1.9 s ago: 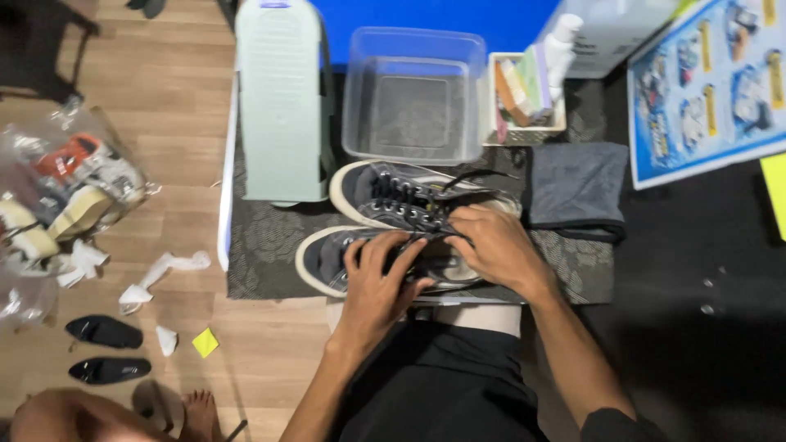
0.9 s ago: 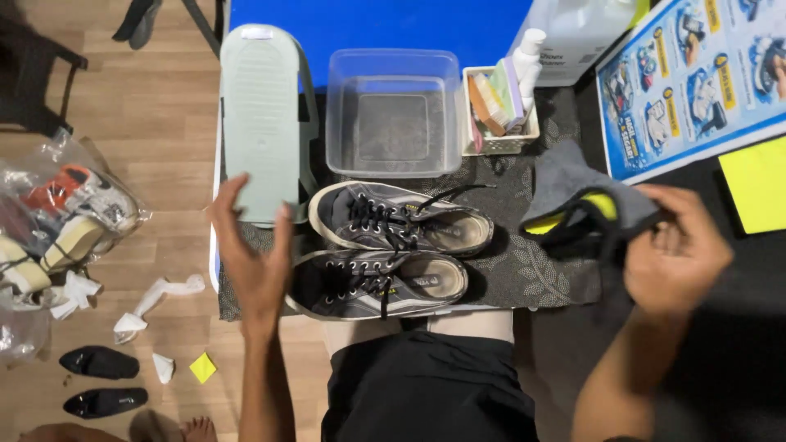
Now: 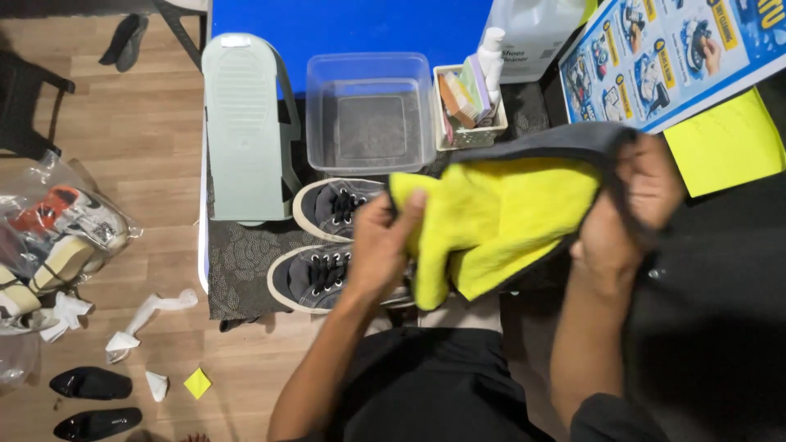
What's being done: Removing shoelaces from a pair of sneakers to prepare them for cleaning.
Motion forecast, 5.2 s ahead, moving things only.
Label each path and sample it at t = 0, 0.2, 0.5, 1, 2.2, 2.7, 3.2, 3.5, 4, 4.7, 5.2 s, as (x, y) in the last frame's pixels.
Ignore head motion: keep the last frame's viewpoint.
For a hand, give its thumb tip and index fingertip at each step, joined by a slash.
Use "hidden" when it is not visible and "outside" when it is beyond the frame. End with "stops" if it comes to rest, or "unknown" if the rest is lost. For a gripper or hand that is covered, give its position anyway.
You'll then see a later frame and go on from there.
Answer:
yellow and gray cloth: (506, 215) (487, 189) (417, 177) (429, 164) (407, 232) (407, 240) (401, 211) (398, 223) (404, 223) (409, 210) (353, 225)
left hand: (423, 199)/(432, 199) (349, 187)/(368, 178) (286, 153)/(293, 154) (284, 200)/(277, 146) (297, 233)/(287, 210) (330, 276)/(303, 260) (298, 245)/(284, 222) (306, 260)/(291, 241) (340, 237)/(334, 213) (426, 266)/(407, 219) (344, 313)/(353, 315)
right hand: (609, 148)/(604, 147) (639, 131)/(636, 129) (549, 187)/(572, 106) (592, 116)/(602, 110) (489, 180)/(503, 167) (501, 226)/(506, 197) (505, 179)/(503, 167) (503, 212)/(501, 194) (493, 218)/(498, 199) (491, 191)/(514, 164) (333, 279)/(315, 267)

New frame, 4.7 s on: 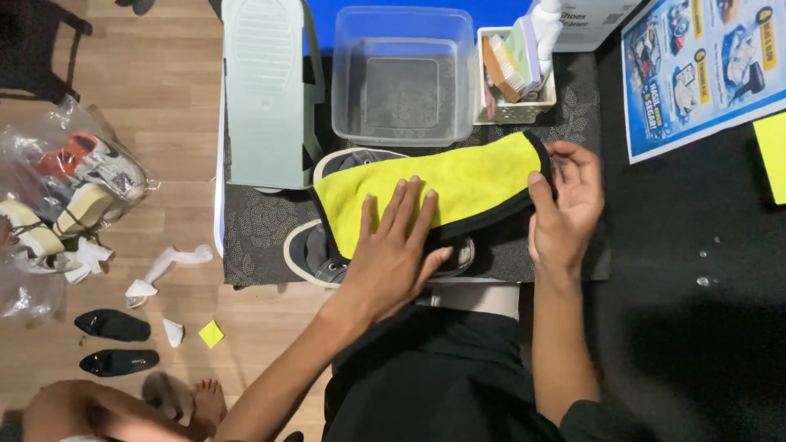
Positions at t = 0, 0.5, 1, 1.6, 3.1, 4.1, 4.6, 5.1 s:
yellow and gray cloth: (436, 187) (376, 200) (396, 194) (386, 207) (450, 283) (624, 175) (584, 92) (579, 92)
left hand: (450, 250)/(434, 197) (361, 295)/(370, 296) (365, 185)/(359, 154) (360, 216)/(360, 174) (444, 286)/(440, 251) (351, 199)/(356, 177) (362, 203)/(367, 185) (358, 201)/(363, 183)
right hand: (529, 173)/(560, 145) (350, 254)/(333, 241) (346, 278)/(349, 256) (424, 221)/(431, 206) (444, 320)/(455, 253) (617, 191)/(678, 148) (594, 95)/(610, 65) (583, 101)/(587, 76)

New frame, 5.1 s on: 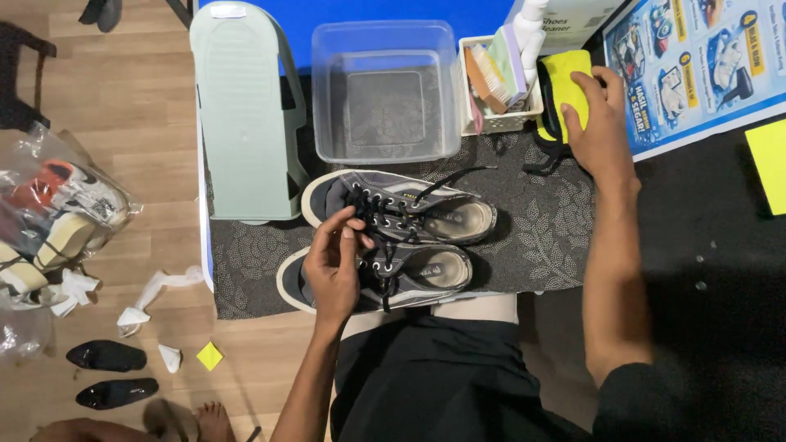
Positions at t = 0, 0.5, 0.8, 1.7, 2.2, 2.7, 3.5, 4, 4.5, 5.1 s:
gray canvas sneaker: (375, 276) (375, 276) (375, 276) (459, 308) (462, 256) (430, 239) (424, 228) (421, 222) (423, 225) (407, 235)
gray canvas sneaker: (399, 209) (399, 209) (399, 209) (505, 249) (526, 229) (499, 214) (493, 206) (489, 203) (488, 211) (477, 209)
clear plastic tub: (386, 91) (386, 91) (386, 91) (386, 91) (382, 85) (383, 86) (383, 73) (384, 70) (391, 82) (391, 82)
left hand: (347, 229)/(351, 209) (362, 257)/(365, 238) (438, 317)/(437, 289) (393, 183)/(396, 158) (392, 150)/(406, 147) (355, 210)/(347, 174) (375, 140)/(371, 141) (358, 141)/(369, 127) (439, 279)/(448, 227) (389, 267)/(413, 251)
right hand: (568, 105)/(570, 80) (538, 152)/(540, 137) (430, 260)/(428, 225) (523, 288)/(530, 289) (523, 270)/(536, 292) (494, 251)/(496, 253) (488, 242)/(492, 243) (478, 242)/(486, 234) (485, 243)/(482, 238) (466, 243)/(466, 230)

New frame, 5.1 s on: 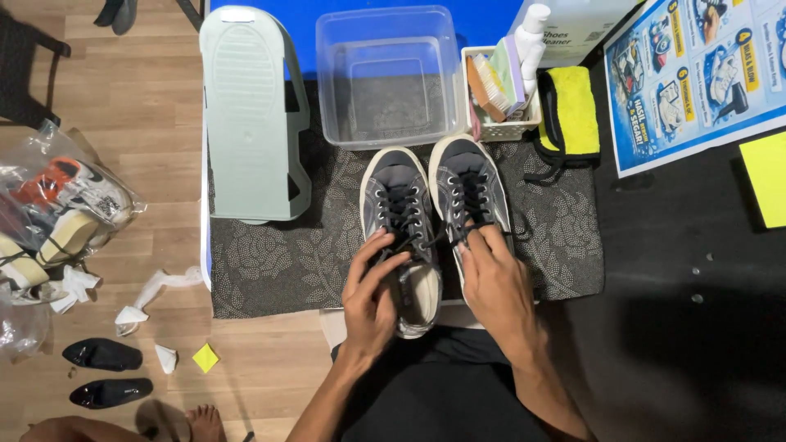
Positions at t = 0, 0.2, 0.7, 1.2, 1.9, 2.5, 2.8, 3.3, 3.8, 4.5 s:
gray canvas sneaker: (400, 236) (400, 237) (420, 226) stops
left hand: (385, 270)/(409, 255) (378, 283)/(393, 245) (468, 255)/(464, 207) (482, 232)/(480, 224) (483, 229)/(486, 223) (422, 210)/(416, 209) (456, 235)/(440, 206) (449, 244)/(446, 230) (454, 244)/(445, 244) (463, 234)/(464, 218)
right hand: (463, 249)/(463, 236) (470, 260)/(464, 239) (495, 250)/(494, 232) (500, 243)/(503, 228) (506, 241)/(508, 228) (512, 244)/(510, 228) (497, 238)/(497, 217) (508, 215)/(503, 217) (462, 241)/(461, 237) (525, 223)/(549, 190)

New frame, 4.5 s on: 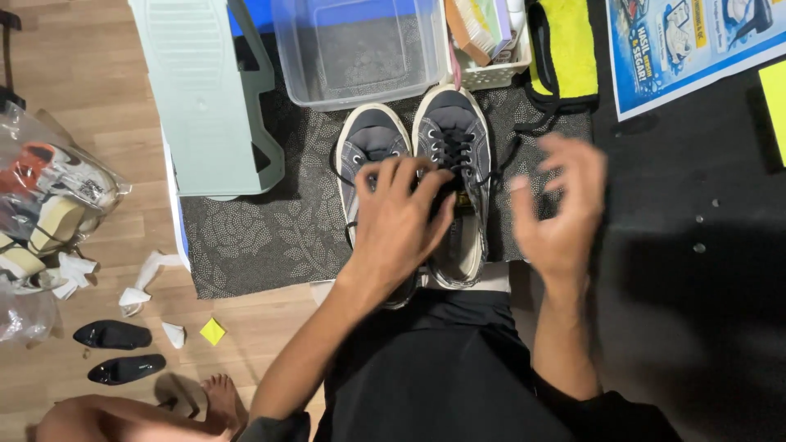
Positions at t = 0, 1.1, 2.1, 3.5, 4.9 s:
left hand: (447, 198)/(447, 180) (388, 140)/(387, 140) (430, 193)/(416, 162) (448, 176)/(456, 160) (439, 153)/(433, 146)
right hand: (514, 181)/(539, 143) (503, 197)/(496, 178) (455, 179)/(458, 178) (522, 173)/(561, 145) (496, 194)/(507, 163)

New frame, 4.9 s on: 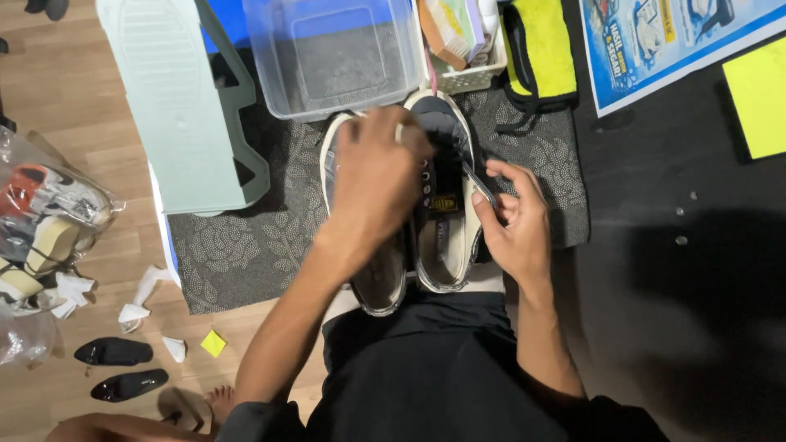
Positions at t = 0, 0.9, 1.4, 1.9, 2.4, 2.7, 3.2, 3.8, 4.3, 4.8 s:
black shoelace: (442, 150) (435, 149) (437, 157) (434, 158) (471, 167) (461, 164) (424, 150) (437, 143) stops
left hand: (423, 158)/(417, 151) (413, 165)/(411, 159) (424, 208)/(421, 184) (417, 203)/(415, 171) (412, 209)/(411, 178) (439, 175)/(444, 162) (394, 155)/(388, 152) (404, 145)/(411, 134) (450, 173)/(458, 156) (425, 151)/(428, 133)
right hand: (483, 196)/(491, 165) (449, 184)/(445, 163) (478, 158)/(474, 161) (431, 193)/(433, 179) (635, 154)/(623, 155) (501, 169)/(505, 169) (486, 191)/(486, 177) stops

